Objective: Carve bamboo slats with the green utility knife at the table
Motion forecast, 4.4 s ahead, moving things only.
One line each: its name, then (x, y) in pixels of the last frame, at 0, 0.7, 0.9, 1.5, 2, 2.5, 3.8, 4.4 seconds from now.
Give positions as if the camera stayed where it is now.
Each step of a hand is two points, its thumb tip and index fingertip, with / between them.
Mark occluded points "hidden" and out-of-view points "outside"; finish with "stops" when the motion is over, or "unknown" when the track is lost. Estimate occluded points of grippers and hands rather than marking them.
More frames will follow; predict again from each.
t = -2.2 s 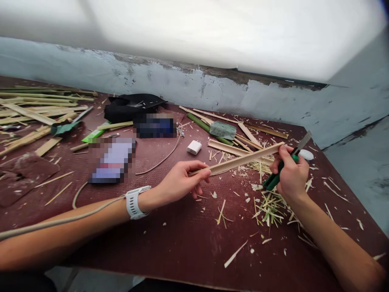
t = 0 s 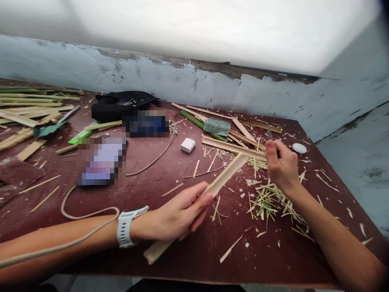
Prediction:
split bamboo slat: (205, 197) (202, 194) (205, 191) (206, 192) (203, 196) (199, 205) (222, 147) (241, 153)
green utility knife: (271, 144) (231, 181) (227, 188) (224, 192) (240, 180) (258, 166) (243, 172) (231, 185)
left hand: (215, 198)/(208, 211) (214, 193)/(214, 200) (214, 194)/(210, 203) (215, 198)/(210, 207) (213, 190)/(210, 199) (210, 184)/(223, 203) (219, 174)/(216, 176) (220, 189)/(222, 194)
right hand: (269, 141)/(269, 157) (223, 182)/(229, 184) (219, 190)/(227, 194) (216, 197)/(225, 199) (245, 167)/(247, 176) (247, 159)/(246, 164) (231, 177)/(237, 178) (225, 190)/(226, 178)

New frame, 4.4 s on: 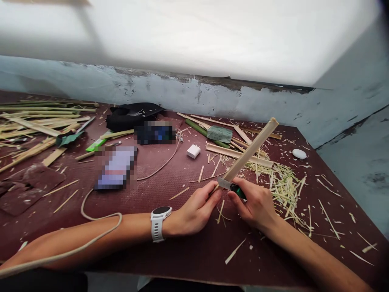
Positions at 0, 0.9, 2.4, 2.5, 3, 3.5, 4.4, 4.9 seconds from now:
split bamboo slat: (243, 159) (222, 137) (235, 143) (234, 143) (234, 144) (233, 146) stops
green utility knife: (235, 188) (217, 172) (222, 177) (222, 177) (222, 177) (221, 175) (224, 175) (225, 176)
left hand: (225, 192)/(226, 196) (218, 177)/(214, 178) (221, 182)/(217, 182) (221, 182)/(217, 183) (221, 182)/(218, 182) (222, 180)/(218, 180) (221, 181)/(218, 186) (222, 183)/(218, 187)
right hand: (229, 193)/(230, 182) (220, 183)/(212, 166) (224, 186)/(218, 170) (224, 186)/(218, 169) (223, 186)/(218, 169) (223, 184)/(219, 167) (222, 180)/(227, 173) (220, 182)/(231, 182)

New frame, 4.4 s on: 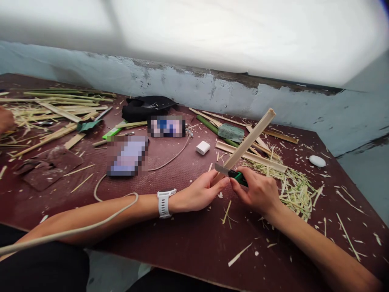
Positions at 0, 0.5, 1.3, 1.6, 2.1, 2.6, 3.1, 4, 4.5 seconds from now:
split bamboo slat: (243, 147) (246, 148) (243, 146) (248, 151) (251, 162) (248, 154) (245, 160) (245, 149) (242, 149)
green utility knife: (234, 175) (235, 176) (241, 177) (237, 181) (304, 144) (241, 180) (295, 145) (239, 182) (248, 171)
left hand: (232, 180)/(227, 186) (233, 182)/(227, 187) (228, 182)/(228, 189) (230, 186)/(227, 194) (232, 189)/(230, 198) (231, 185)/(224, 193) (232, 188)/(228, 195) (231, 187)/(224, 191) (234, 191)/(223, 190)
right hand: (232, 180)/(237, 174) (229, 181)/(241, 183) (236, 179)/(245, 184) (232, 184)/(244, 187) (292, 140)/(294, 158) (236, 183)/(246, 187) (288, 142)/(290, 160) (233, 185)/(245, 189) (246, 168)/(256, 173)

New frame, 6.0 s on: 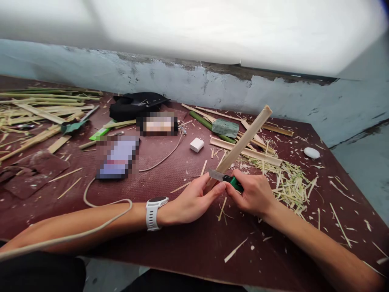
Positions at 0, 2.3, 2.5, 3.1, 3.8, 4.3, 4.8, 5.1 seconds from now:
split bamboo slat: (239, 148) hidden (232, 157) (235, 151) (234, 158) (231, 159) stops
green utility knife: (230, 180) (231, 178) (248, 159) (247, 164) (234, 179) (239, 169) (246, 163) (236, 171)
right hand: (225, 184)/(235, 186) (224, 183)/(236, 186) (244, 160)/(254, 169) (240, 167)/(253, 175) (228, 183)/(239, 187) (238, 168)/(247, 174) (238, 166)/(247, 175) (232, 174)/(242, 178)

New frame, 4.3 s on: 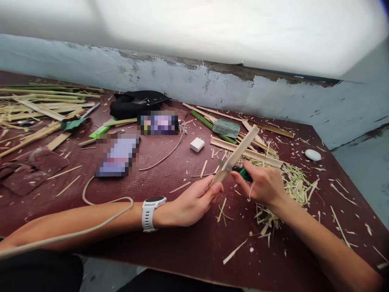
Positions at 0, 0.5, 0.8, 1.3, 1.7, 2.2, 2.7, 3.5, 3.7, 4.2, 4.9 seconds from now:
split bamboo slat: (232, 160) (232, 163) (232, 163) (237, 170) (226, 175) (223, 174) (222, 179) (217, 185) (215, 187) (213, 186) (212, 189)
green utility knife: (239, 170) (247, 164) (237, 172) (241, 171) (244, 171) (239, 173) (247, 169) (245, 165) (245, 167) (247, 164) (246, 169)
left hand: (225, 186)/(220, 196) (224, 185)/(222, 194) (224, 185)/(221, 195) (229, 192)/(226, 203) (225, 189)/(224, 192) (224, 184)/(221, 192) (224, 185)/(220, 191) (221, 188)/(217, 197) (223, 187)/(222, 190) stops
right hand: (239, 169)/(248, 175) (239, 167)/(248, 176) (232, 175)/(243, 180) unknown

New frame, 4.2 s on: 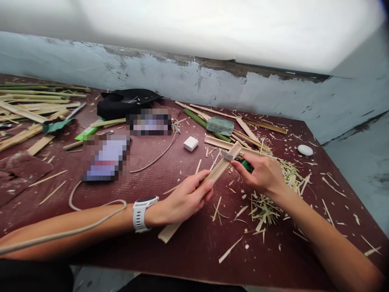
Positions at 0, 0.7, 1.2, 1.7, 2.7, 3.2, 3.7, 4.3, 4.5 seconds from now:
split bamboo slat: (206, 186) (206, 189) (203, 186) (203, 188) (188, 223) (182, 216) (184, 216) (180, 219) (179, 216)
green utility knife: (241, 161) (240, 166) (249, 153) (252, 153) (246, 167) (242, 168) (237, 176) (237, 167) (237, 166)
left hand: (217, 181)/(215, 187) (217, 184)/(216, 188) (216, 182)/(215, 187) (216, 180)/(218, 181) (215, 179)/(228, 190) (211, 176)/(222, 185) (213, 177)/(219, 194) (213, 170)/(226, 181) (214, 168)/(227, 180)
right hand: (234, 162)/(247, 169) (231, 168)/(245, 174) (248, 148)/(256, 158) (245, 154)/(256, 167) (228, 170)/(228, 171) (232, 172)/(233, 170) (226, 179)/(238, 186) (227, 171)/(244, 177) (227, 170)/(244, 175)

